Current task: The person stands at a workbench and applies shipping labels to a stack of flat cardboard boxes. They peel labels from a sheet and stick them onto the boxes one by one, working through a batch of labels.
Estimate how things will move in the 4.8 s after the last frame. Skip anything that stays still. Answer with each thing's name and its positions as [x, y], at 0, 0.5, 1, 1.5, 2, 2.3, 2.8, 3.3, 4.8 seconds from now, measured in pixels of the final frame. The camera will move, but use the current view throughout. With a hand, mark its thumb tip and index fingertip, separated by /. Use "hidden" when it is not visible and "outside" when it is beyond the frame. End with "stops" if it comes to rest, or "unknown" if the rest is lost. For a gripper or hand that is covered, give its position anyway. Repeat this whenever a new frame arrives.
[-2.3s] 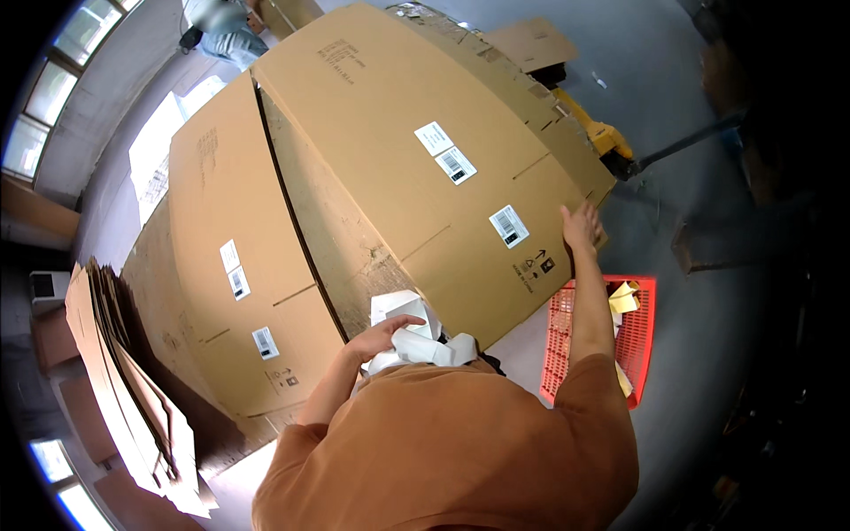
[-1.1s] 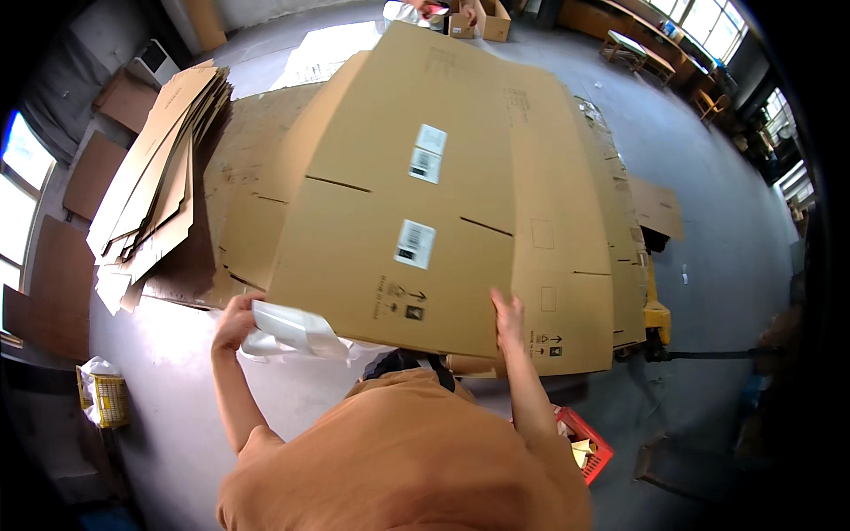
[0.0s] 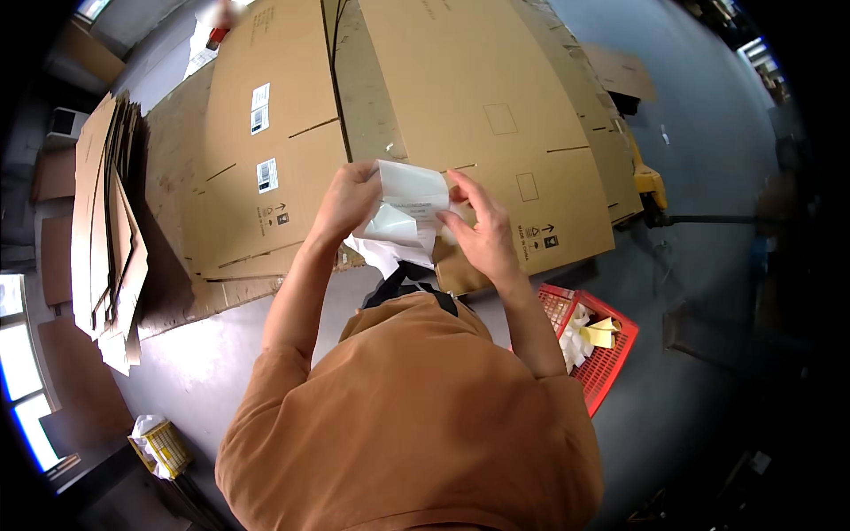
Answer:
white strip of text labels: [405, 210] [410, 194] [409, 203] [398, 208] [393, 221] [394, 215] [392, 193] [385, 161] [395, 156]
white text label: [418, 212] [407, 175] [416, 152] [490, 92] [492, 97] [492, 97] [491, 92] [485, 86] [485, 86]
left hand: [384, 174]/[394, 176] [358, 168]/[369, 145] [400, 154]/[414, 148] [374, 156]/[374, 156] [371, 171]/[373, 170] [372, 163]/[374, 163] [365, 131]/[369, 135] [349, 84]/[357, 84] [396, 194]/[401, 187]
right hand: [445, 214]/[454, 172] [435, 178]/[433, 159] [443, 157]/[441, 144] [510, 107]/[510, 109] [508, 106]/[510, 110] [505, 108]/[512, 106] [493, 123]/[501, 105] [397, 223]/[395, 206] [423, 193]/[427, 184]

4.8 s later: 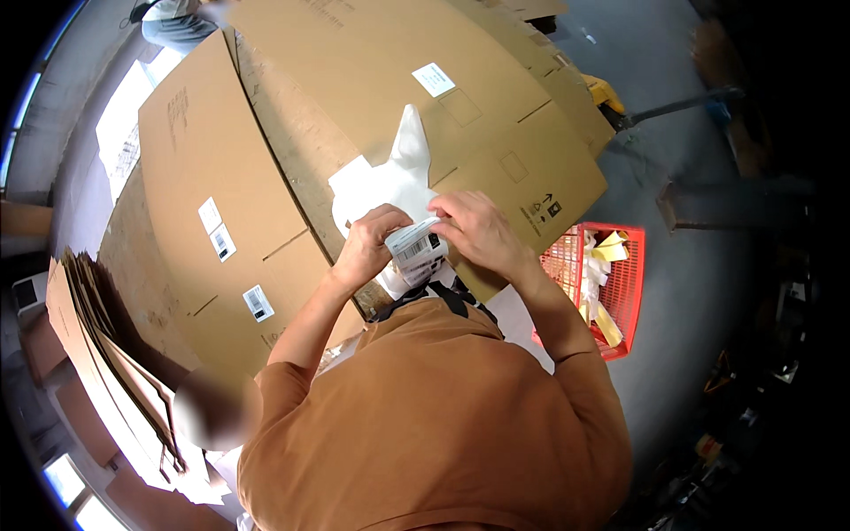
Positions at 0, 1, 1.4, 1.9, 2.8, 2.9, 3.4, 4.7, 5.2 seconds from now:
white strip of barcode labels: [412, 232] [364, 212] [358, 216] [361, 215] [390, 218] [399, 222] [411, 234] [369, 242] [378, 237]
white barcode label: [414, 244] [467, 102] [462, 112] stops
white barcode label: hidden [381, 225] [372, 229] [374, 227] [403, 235] [409, 236] [419, 250] [512, 170] [509, 169]
left hand: [406, 235]/[409, 226] [334, 202]/[335, 195] [332, 209]/[330, 209] [335, 206]/[333, 208] [376, 196]/[369, 186] [386, 206]/[378, 194] [395, 216]/[392, 208] [337, 237]/[336, 236] [347, 235]/[346, 234]
right hand: [438, 226]/[438, 216] [486, 106]/[485, 109] [479, 113]/[480, 114] [474, 114]/[479, 97] [424, 216]/[415, 198] [433, 218]/[425, 204] [447, 237]/[440, 217] [530, 172]/[530, 171] [520, 172]/[530, 170]

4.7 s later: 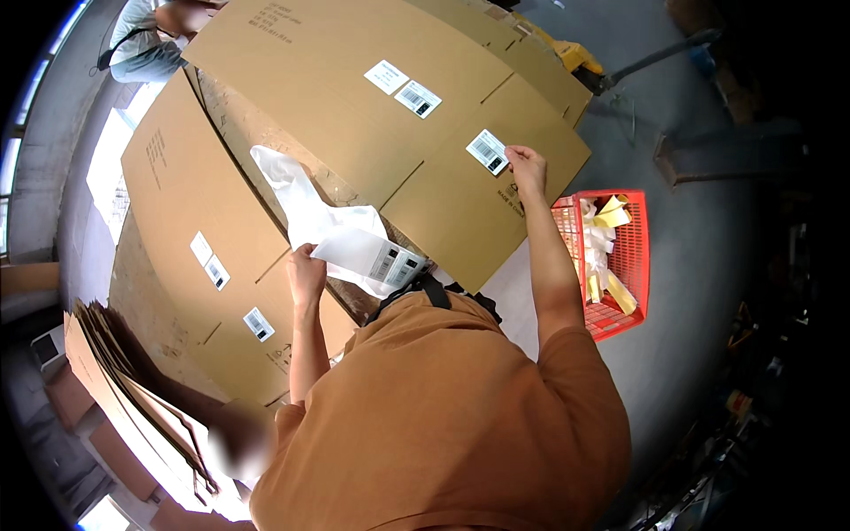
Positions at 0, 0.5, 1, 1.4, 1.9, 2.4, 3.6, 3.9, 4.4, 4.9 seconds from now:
flat cardboard box: [385, 109] [385, 109] [385, 109] [385, 109] [385, 109] [390, 113] [283, 244] [226, 286] [248, 342] [223, 235]
white strip of barcode labels: [352, 250] [360, 243] [352, 247] [359, 242] [357, 242] [372, 260] [385, 401] [474, 352] [447, 281] [386, 271]
white barcode label: [489, 151] [485, 149] [486, 147] [247, 320] stops
left hand: [319, 250]/[320, 249] [329, 246]/[329, 246] [325, 255]/[324, 256] [334, 248]/[333, 247] [342, 261]/[348, 240] [402, 293]/[418, 269] [372, 431]/[368, 422] [465, 385]/[471, 370] [432, 310]/[427, 299] [357, 305]/[356, 300]
right hand: [506, 150]/[506, 149] [495, 153]/[506, 148] [465, 172]/[499, 152] [443, 146]/[479, 119] [413, 118]/[444, 85] [523, 116]/[548, 104] [443, 174]/[442, 179] [327, 220]/[337, 226] [421, 220]/[400, 216] [298, 216]/[303, 176]

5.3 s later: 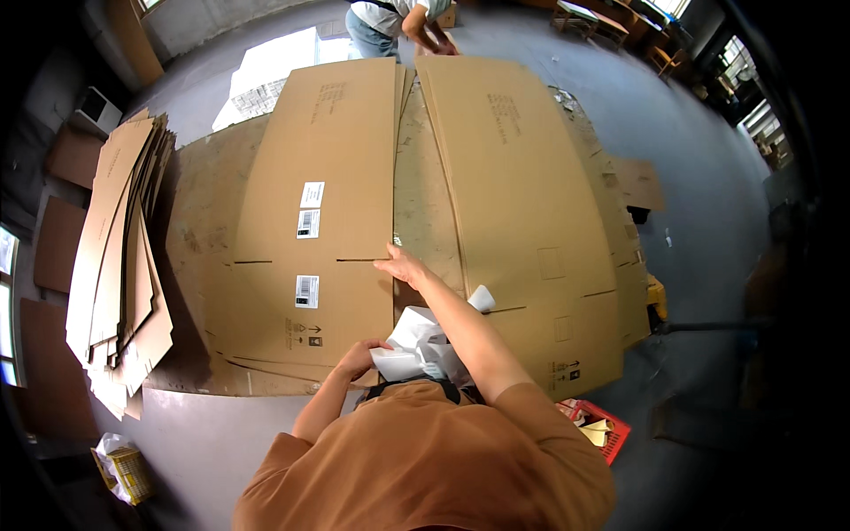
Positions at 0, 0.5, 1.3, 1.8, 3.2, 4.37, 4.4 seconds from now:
white strip of barcode labels: [418, 345] [421, 311] [465, 310] [472, 331] [453, 314] stops
white barcode label: hidden [423, 325] [465, 335] [470, 338] [553, 268] stops
left hand: [387, 353]/[391, 349] [413, 274]/[417, 271] [439, 273]/[424, 237] [470, 325]/[472, 314] [429, 287]/[431, 284] stops
right hand: [377, 265]/[389, 243] [468, 302]/[472, 269] [486, 338]/[501, 300] [494, 343]/[497, 315] [562, 277]/[562, 280] [556, 276]/[573, 276] [556, 277]/[574, 272]

